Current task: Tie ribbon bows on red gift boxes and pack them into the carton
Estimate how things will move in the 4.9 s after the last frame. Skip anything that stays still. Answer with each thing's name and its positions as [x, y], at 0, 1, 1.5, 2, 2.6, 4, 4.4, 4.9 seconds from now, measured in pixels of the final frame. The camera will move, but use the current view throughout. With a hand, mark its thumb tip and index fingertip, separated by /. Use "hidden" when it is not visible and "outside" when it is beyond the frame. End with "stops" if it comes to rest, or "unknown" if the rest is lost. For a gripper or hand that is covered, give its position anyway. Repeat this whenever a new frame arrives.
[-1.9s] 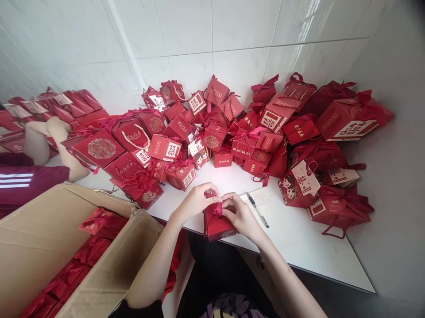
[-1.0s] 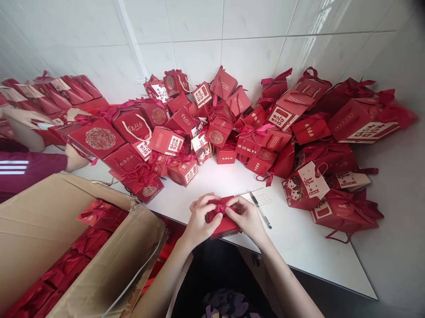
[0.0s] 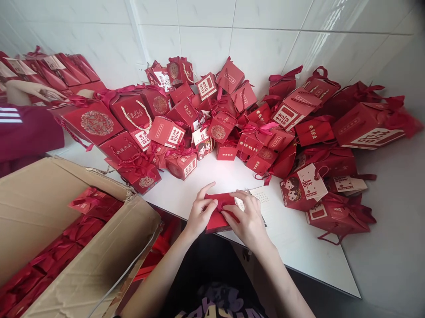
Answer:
left hand: [215, 199]/[215, 215] [205, 206]/[210, 204] [206, 208]/[206, 216] [209, 206]/[204, 217] [205, 208]/[201, 213] [223, 210]/[223, 214] [223, 210]/[224, 213] [223, 211]/[228, 208]
right hand: [226, 209]/[225, 208] [247, 209]/[234, 206] [228, 206]/[238, 221] [232, 205]/[240, 216] [253, 198]/[256, 211] [217, 184]/[218, 189] [249, 206]/[250, 206] [223, 183]/[224, 181]

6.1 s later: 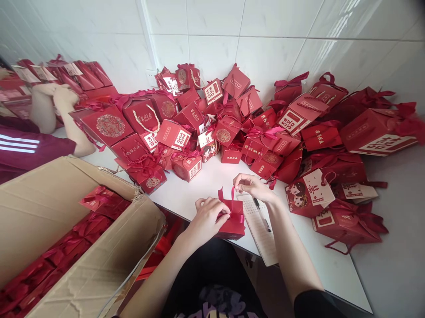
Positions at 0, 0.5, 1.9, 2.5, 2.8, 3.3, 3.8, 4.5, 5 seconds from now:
red gift box with ribbon bow: [230, 219] [230, 219] [231, 220] [231, 219] [231, 219] [228, 218] [228, 217] [226, 218] [215, 207]
left hand: [226, 214]/[227, 217] [228, 214]/[229, 217] [227, 214]/[230, 215] [228, 214]/[231, 217] [229, 214]/[233, 215] [212, 207]/[205, 220] [214, 209]/[207, 220] [218, 222]/[209, 203] [202, 208]/[197, 196]
right hand: [235, 188]/[239, 188] [230, 183]/[236, 187] [227, 189]/[227, 182] [221, 193]/[221, 187] [244, 191]/[247, 196] [241, 215]/[248, 227] [245, 212]/[251, 224] [255, 208]/[247, 200] [257, 220]/[253, 228]

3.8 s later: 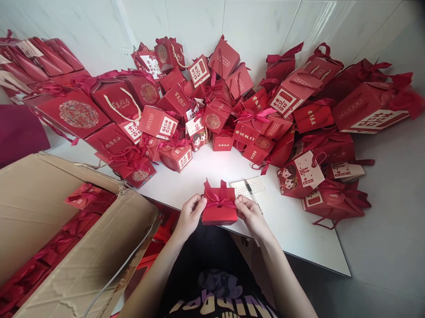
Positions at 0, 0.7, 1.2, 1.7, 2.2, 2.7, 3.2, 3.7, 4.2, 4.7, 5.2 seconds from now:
red gift box with ribbon bow: [219, 206] [218, 206] [206, 197] stops
left hand: [205, 198]/[199, 210] [210, 212]/[200, 193] [192, 199]/[187, 187] [190, 188]/[194, 178] [203, 187]/[206, 188] [205, 189]/[206, 190] [205, 190]/[205, 192] [205, 189]/[206, 191] [192, 179]/[190, 181] [194, 184]/[191, 192] [193, 185]/[191, 193]
right hand: [236, 199]/[243, 211] [246, 194]/[238, 188] [248, 206]/[244, 214] [218, 210]/[217, 193] [193, 216]/[183, 217] [201, 216]/[194, 205] [227, 202]/[223, 203] [216, 208]/[223, 219] [227, 191]/[230, 208] [218, 206]/[219, 219] [227, 206]/[228, 214]

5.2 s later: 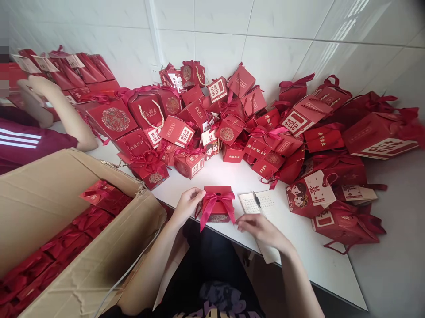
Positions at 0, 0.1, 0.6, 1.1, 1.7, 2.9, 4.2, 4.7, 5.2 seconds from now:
red gift box with ribbon bow: [216, 203] [216, 204] [218, 204] [220, 204] [219, 204] [258, 186] [254, 190] [259, 190] [263, 190]
left hand: [206, 191]/[203, 199] [206, 191]/[202, 199] [207, 194]/[204, 201] [207, 194]/[204, 202] [209, 192]/[207, 195] [267, 231]/[290, 242] [265, 237]/[291, 246] [269, 244]/[296, 256] [272, 243]/[301, 254]
right hand: [238, 215]/[238, 224] [244, 199]/[242, 209] [229, 192]/[236, 202] [235, 194]/[237, 207] [221, 219]/[232, 181] [250, 211]/[333, 163] [248, 216]/[333, 168] [254, 221]/[354, 170] [256, 221]/[355, 170]

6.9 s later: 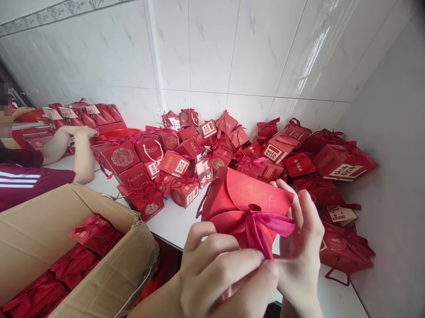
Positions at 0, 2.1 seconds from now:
red gift box with ribbon bow: [246, 210] [253, 216]
left hand: [252, 258]/[272, 271] [259, 239]/[274, 253]
right hand: [246, 240]/[305, 192] [256, 241]/[303, 198]

